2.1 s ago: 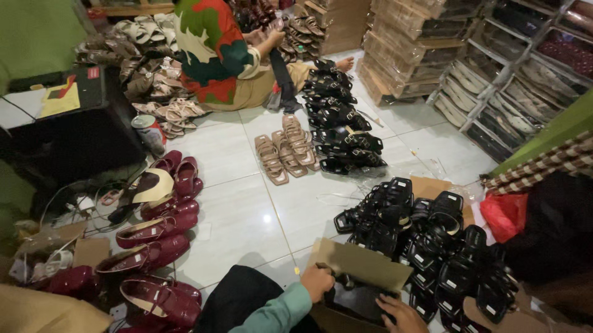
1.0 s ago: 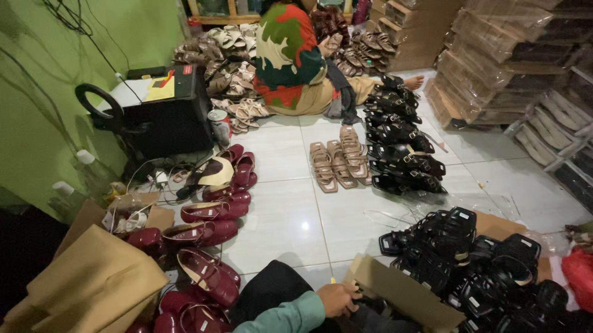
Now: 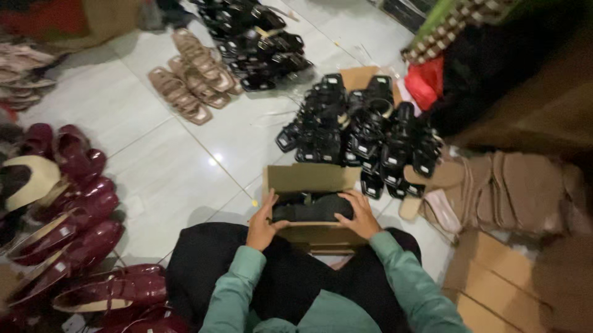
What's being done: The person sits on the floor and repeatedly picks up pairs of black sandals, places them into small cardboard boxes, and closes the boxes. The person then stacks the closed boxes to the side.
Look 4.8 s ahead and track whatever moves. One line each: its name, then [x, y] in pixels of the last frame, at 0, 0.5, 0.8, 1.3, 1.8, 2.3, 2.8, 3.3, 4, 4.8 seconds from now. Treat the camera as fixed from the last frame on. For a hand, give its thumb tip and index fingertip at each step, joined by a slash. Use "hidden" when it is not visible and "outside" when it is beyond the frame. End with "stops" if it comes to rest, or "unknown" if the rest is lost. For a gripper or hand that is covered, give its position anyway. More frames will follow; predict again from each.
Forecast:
small brown cardboard box: [310, 205] [308, 204] [312, 205] [318, 210] [319, 209] [313, 208] [320, 211] [340, 216] [557, 275] [527, 252]
small brown cardboard box: hidden hidden hidden hidden hidden hidden hidden hidden [319, 217] [301, 217]
left hand: [287, 225]/[271, 193] [287, 227]/[263, 193] [282, 227]/[257, 196] [297, 231]/[305, 223] [298, 234]/[308, 225] [296, 239]/[303, 230] [291, 238]/[299, 226] [278, 230]/[281, 225] [283, 230]/[296, 225] [263, 217]/[252, 201]
right hand: [338, 216]/[341, 198] [288, 177]/[284, 154] [309, 218]/[297, 206] [334, 232]/[321, 216] [336, 231]/[323, 214] [335, 231]/[322, 215] [341, 231]/[327, 220] [335, 221]/[328, 188] [509, 276]/[527, 243] [331, 226]/[338, 222]

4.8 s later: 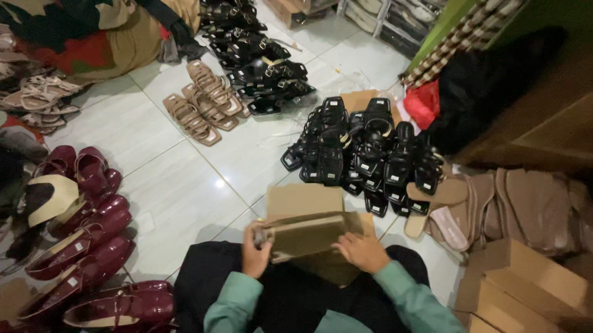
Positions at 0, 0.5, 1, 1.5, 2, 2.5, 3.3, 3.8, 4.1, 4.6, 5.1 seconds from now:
small brown cardboard box: [308, 239] [313, 239] [319, 240] [328, 240] [318, 238] [312, 224] stops
black strappy sandal: hidden hidden hidden hidden [334, 143] [334, 143] [351, 126] [308, 238] [314, 241] [309, 249] hidden
black strappy sandal: hidden hidden hidden hidden [336, 121] [336, 121] [368, 99] [352, 235] [387, 223] [316, 238] [311, 242]
left hand: [270, 238]/[260, 222] [293, 247]/[295, 235] [291, 246]/[299, 242] [300, 248]/[291, 242] [255, 217]/[256, 211] [251, 217]/[247, 209] [247, 231]/[244, 224] [280, 236]/[278, 222] [288, 246]/[281, 223] [290, 245]/[293, 231] [283, 258]/[286, 238]
right hand: [338, 248]/[345, 244] [339, 244]/[336, 232] [344, 246]/[341, 240] [351, 238]/[362, 217] [358, 234]/[366, 235] [355, 203]/[367, 183] [350, 138]/[348, 133] [390, 224]/[382, 215] [436, 227]/[428, 218] [362, 241]/[357, 229] [340, 245]/[337, 235]

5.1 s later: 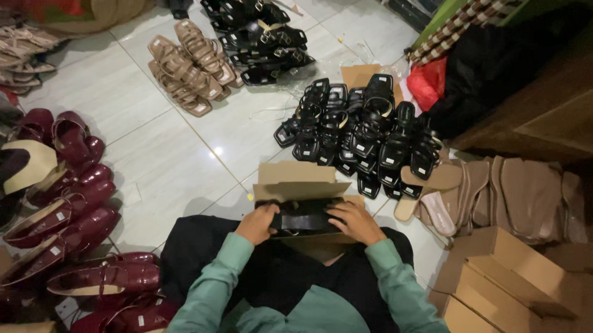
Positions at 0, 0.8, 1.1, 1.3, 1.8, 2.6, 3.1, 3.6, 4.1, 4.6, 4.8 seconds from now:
small brown cardboard box: [301, 211] [307, 210] [302, 216] [301, 212] [303, 215] [305, 207] [309, 215] [303, 212] [305, 219] [299, 222] [369, 225]
left hand: [273, 233]/[276, 213] [260, 226]/[259, 207] [262, 231]/[260, 204] [262, 224]/[260, 197] [278, 233]/[265, 199] [277, 230]/[263, 196] [273, 231]/[280, 223] [281, 232]/[289, 223] [280, 234]/[291, 226] [261, 227]/[258, 220] [251, 236]/[265, 216]
right hand: [331, 223]/[328, 212] [349, 229]/[350, 203] [348, 228]/[342, 202] [338, 229]/[339, 201] [331, 228]/[338, 203] [288, 189]/[282, 168] [327, 239]/[301, 223] [329, 242]/[311, 221] [326, 239]/[311, 224] [308, 238]/[305, 197] [369, 241]/[375, 198]

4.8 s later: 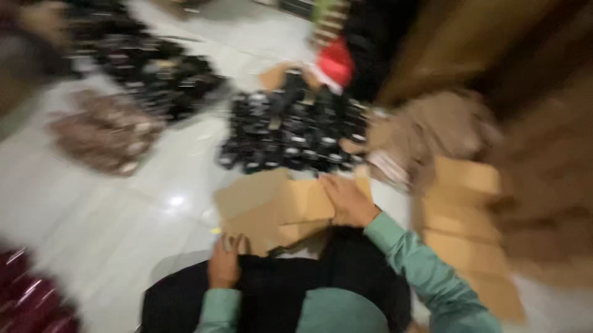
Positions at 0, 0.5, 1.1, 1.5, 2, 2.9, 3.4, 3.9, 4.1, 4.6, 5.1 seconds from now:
small brown cardboard box: [322, 201] [479, 210] hidden hidden hidden hidden hidden [455, 201] stops
small brown cardboard box: [264, 217] [264, 217] [286, 179] [270, 211] [280, 206] [274, 209] [275, 212] [271, 213] [275, 205] [275, 189] [272, 199]
black strappy sandal: hidden hidden hidden hidden hidden hidden hidden [247, 138] [247, 138] [242, 125] [231, 103]
black strappy sandal: hidden hidden hidden hidden hidden hidden hidden [243, 110] [243, 110] [240, 101] [248, 69]
left hand: [232, 260]/[239, 236] [251, 245]/[274, 236] [251, 266]/[254, 235] [238, 227]/[209, 214] [252, 226]/[251, 224] [249, 225]/[237, 211] [252, 221]/[244, 214] [219, 198]/[224, 203] [193, 159]/[185, 157] [259, 133]/[218, 123] [239, 138]/[206, 102]
right hand: [336, 217]/[324, 177] [480, 223]/[476, 188] [322, 227]/[320, 215] [276, 217]/[287, 212] [303, 196]/[307, 186] [304, 197]/[295, 198] [289, 205]/[292, 182] [322, 220]/[305, 212] [317, 217]/[304, 198] [300, 207]/[303, 204] [321, 177]/[320, 160]

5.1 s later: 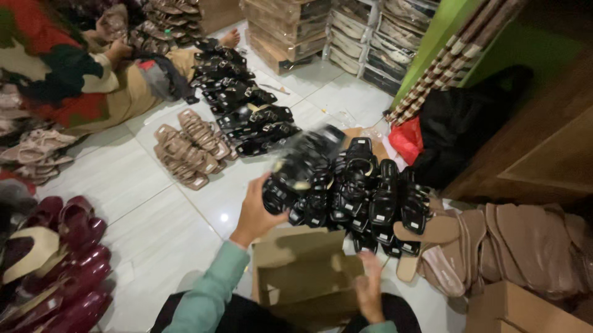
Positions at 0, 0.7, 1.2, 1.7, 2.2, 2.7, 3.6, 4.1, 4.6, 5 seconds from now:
small brown cardboard box: [304, 271] [304, 271] [304, 271] [304, 271] [296, 284] [292, 287] [290, 288] [291, 290] [293, 292] [295, 295]
black strappy sandal: [289, 180] [307, 287] hidden hidden hidden hidden hidden hidden hidden hidden
black strappy sandal: [313, 153] [396, 310] [307, 277] [302, 281] [296, 290] [292, 293] [292, 293] hidden hidden hidden
left hand: [287, 211]/[268, 173] [288, 287]/[295, 273] [278, 293]/[280, 276] [274, 282]/[274, 280] [253, 299]/[253, 278] [260, 309]/[257, 277] [271, 311]/[259, 282] [263, 306]/[238, 275] [281, 315]/[285, 306] [273, 322]/[284, 308]
right hand: [359, 272]/[363, 251] [445, 312]/[439, 305] [345, 278]/[341, 265] [333, 284]/[328, 275] [342, 301]/[336, 284] [333, 304]/[328, 276] [285, 272]/[288, 238] [296, 311]/[279, 291] [316, 317]/[297, 297] [326, 324]/[311, 308]

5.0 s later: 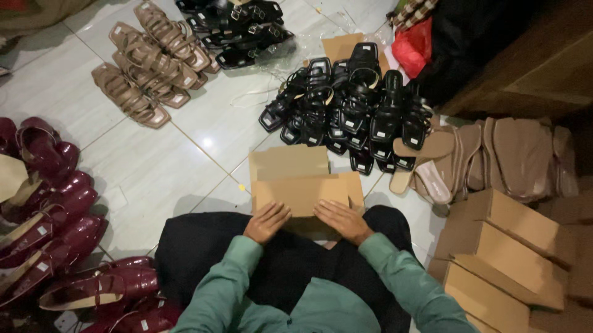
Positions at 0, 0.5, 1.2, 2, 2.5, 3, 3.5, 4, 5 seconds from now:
small brown cardboard box: [303, 199] [302, 196] [478, 304] [511, 306] [511, 306] [511, 306] [511, 306] [511, 306] hidden
small brown cardboard box: hidden hidden [302, 186] [335, 193] [303, 202] [304, 200] [308, 201] [311, 201] [293, 192]
left hand: [279, 222]/[290, 211] [281, 220]/[285, 211] [267, 215]/[287, 205] [282, 244]/[286, 217] [278, 215]/[279, 201] [279, 209]/[285, 204] [285, 208]/[274, 188] [288, 202]/[278, 190] [219, 213]/[216, 205]
right hand: [330, 222]/[316, 209] [309, 220]/[303, 188] [489, 325]/[511, 296] [364, 248]/[370, 225] [315, 208]/[328, 194] [339, 214]/[338, 201] [345, 201]/[343, 198] [337, 204]/[348, 187] [313, 120]/[316, 95]

